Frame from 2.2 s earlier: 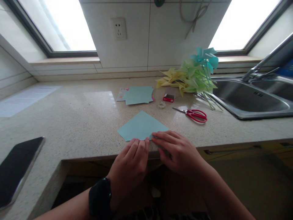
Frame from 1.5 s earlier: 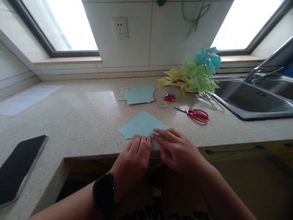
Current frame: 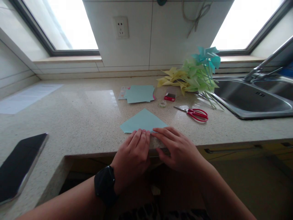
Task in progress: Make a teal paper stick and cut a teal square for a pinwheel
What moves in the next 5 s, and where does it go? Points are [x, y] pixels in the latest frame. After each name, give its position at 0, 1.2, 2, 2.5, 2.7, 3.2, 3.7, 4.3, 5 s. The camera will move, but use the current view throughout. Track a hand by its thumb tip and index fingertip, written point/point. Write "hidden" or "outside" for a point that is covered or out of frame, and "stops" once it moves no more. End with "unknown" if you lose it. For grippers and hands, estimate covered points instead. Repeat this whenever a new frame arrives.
left hand: [146, 152]/[150, 133] [147, 153]/[150, 134] [146, 153]/[150, 132] [148, 152]/[150, 132] [148, 153]/[150, 133] [148, 153]/[150, 131] [145, 148]/[142, 129] [146, 149]/[142, 127] [145, 150]/[141, 131]
right hand: [159, 148]/[151, 134] [158, 148]/[151, 133] [157, 148]/[152, 130] [154, 150]/[151, 133] [152, 149]/[151, 133] [150, 147]/[149, 132] [150, 146]/[150, 130] [148, 144]/[150, 126] [149, 147]/[149, 131]

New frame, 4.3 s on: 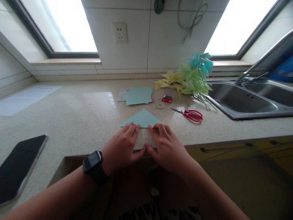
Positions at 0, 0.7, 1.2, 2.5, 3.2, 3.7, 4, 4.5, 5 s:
teal paper sheet / stick: [143, 120] [143, 122] [146, 137] [144, 137] [145, 138] [144, 138] [145, 139] [153, 150] [158, 164]
left hand: [145, 149]/[141, 128] [144, 150]/[140, 132] [141, 150]/[139, 152] [139, 148]/[137, 153] [140, 150]/[139, 155] [140, 151]/[140, 156] [142, 151]/[139, 158] [145, 158]/[148, 164] [151, 164]/[151, 171]
right hand: [147, 144]/[149, 127] [148, 146]/[148, 132] [157, 152]/[154, 152] [154, 149]/[155, 150] [155, 149]/[153, 151] [155, 150]/[151, 147] [156, 150]/[154, 150] [165, 144]/[180, 122] [156, 159]/[158, 159]

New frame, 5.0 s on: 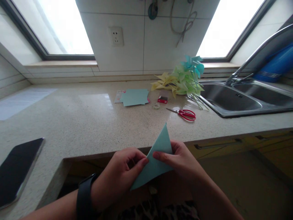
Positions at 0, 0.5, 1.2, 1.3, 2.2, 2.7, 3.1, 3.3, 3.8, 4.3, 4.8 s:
teal paper sheet / stick: [155, 161] [155, 165] [161, 166] [161, 166] [148, 155] [146, 151] [143, 150] [144, 150] [145, 152] stops
left hand: [148, 161]/[148, 167] [151, 163]/[148, 170] [153, 160]/[146, 169] [152, 160]/[145, 169] [154, 162]/[158, 154] [159, 174]/[155, 156] [154, 163]/[152, 154] [153, 164]/[152, 154] [152, 166]/[150, 167] [154, 167]/[154, 164] [155, 166]/[153, 170]
right hand: [152, 156]/[154, 156] [152, 155]/[152, 156] [157, 148]/[151, 149] [153, 154]/[150, 152] [152, 149]/[153, 155] [151, 148]/[154, 153] [147, 150]/[151, 155] [149, 150]/[149, 151] [149, 149]/[148, 155] [147, 148]/[150, 154] [148, 148]/[154, 154]

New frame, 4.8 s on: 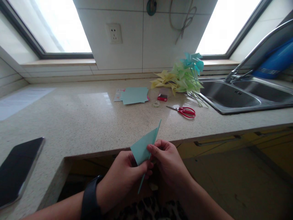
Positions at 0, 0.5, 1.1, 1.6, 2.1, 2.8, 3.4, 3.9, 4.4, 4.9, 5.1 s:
left hand: [155, 162]/[154, 167] [157, 163]/[155, 167] [158, 162]/[157, 167] [157, 161]/[158, 171] [153, 158]/[156, 161] [154, 156]/[153, 168] [152, 158]/[152, 170] [152, 158]/[154, 168] [154, 158]/[155, 167] [151, 158]/[152, 163] [150, 155]/[150, 162]
right hand: [148, 146]/[154, 151] [150, 148]/[149, 156] [149, 148]/[151, 154] [146, 148]/[154, 153] [146, 147]/[155, 153] [149, 145]/[145, 151] [148, 145]/[148, 154] [148, 146]/[152, 153] [145, 146]/[154, 152] [146, 146]/[153, 151] [150, 144]/[147, 143]

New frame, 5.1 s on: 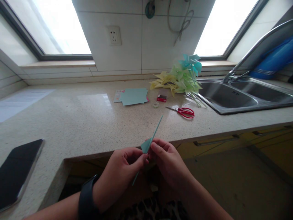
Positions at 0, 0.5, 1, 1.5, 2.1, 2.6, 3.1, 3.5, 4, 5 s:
teal paper sheet / stick: [147, 149] [148, 151] [150, 151] [152, 149] [154, 150] [153, 149] [155, 153] [156, 158] [156, 160] [145, 152]
left hand: [150, 155]/[150, 162] [152, 157]/[152, 165] [154, 157]/[153, 166] [154, 160]/[153, 169] [156, 165]/[154, 166] [153, 161]/[153, 168] [156, 165]/[156, 174] [156, 170]/[158, 177] [154, 160]/[156, 165] [150, 162]/[145, 158]
right hand: [150, 144]/[147, 144] [149, 146]/[144, 145] [151, 145]/[146, 145] [152, 143]/[150, 145] [154, 146]/[153, 147] [153, 144]/[154, 145] [157, 148]/[155, 149] [159, 152]/[157, 153] [156, 161]/[155, 160] [145, 155]/[145, 155]

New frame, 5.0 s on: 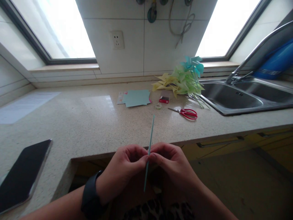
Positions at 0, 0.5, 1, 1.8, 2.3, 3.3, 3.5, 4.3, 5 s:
teal paper sheet / stick: [149, 153] [148, 152] [146, 153] [144, 151] [145, 152] [136, 138] [133, 133] [133, 114] [131, 116]
small clear tape roll: [158, 106] [158, 106] [158, 106] [158, 106] [158, 106] [158, 106] [157, 106] [137, 112] [134, 113]
left hand: [154, 163]/[150, 159] [153, 155]/[148, 157] [152, 155]/[147, 156] [149, 151]/[145, 155] [149, 151]/[147, 154] [139, 137]/[137, 141] [136, 132]/[135, 137] [135, 115]/[136, 117] [132, 117]/[133, 120]
right hand: [149, 156]/[150, 156] [148, 151]/[149, 153] [146, 150]/[147, 153] [144, 147]/[145, 148] [144, 148]/[145, 151] [159, 108]/[159, 104] [155, 108]/[156, 107] [142, 118]/[141, 115] [140, 121]/[139, 119]

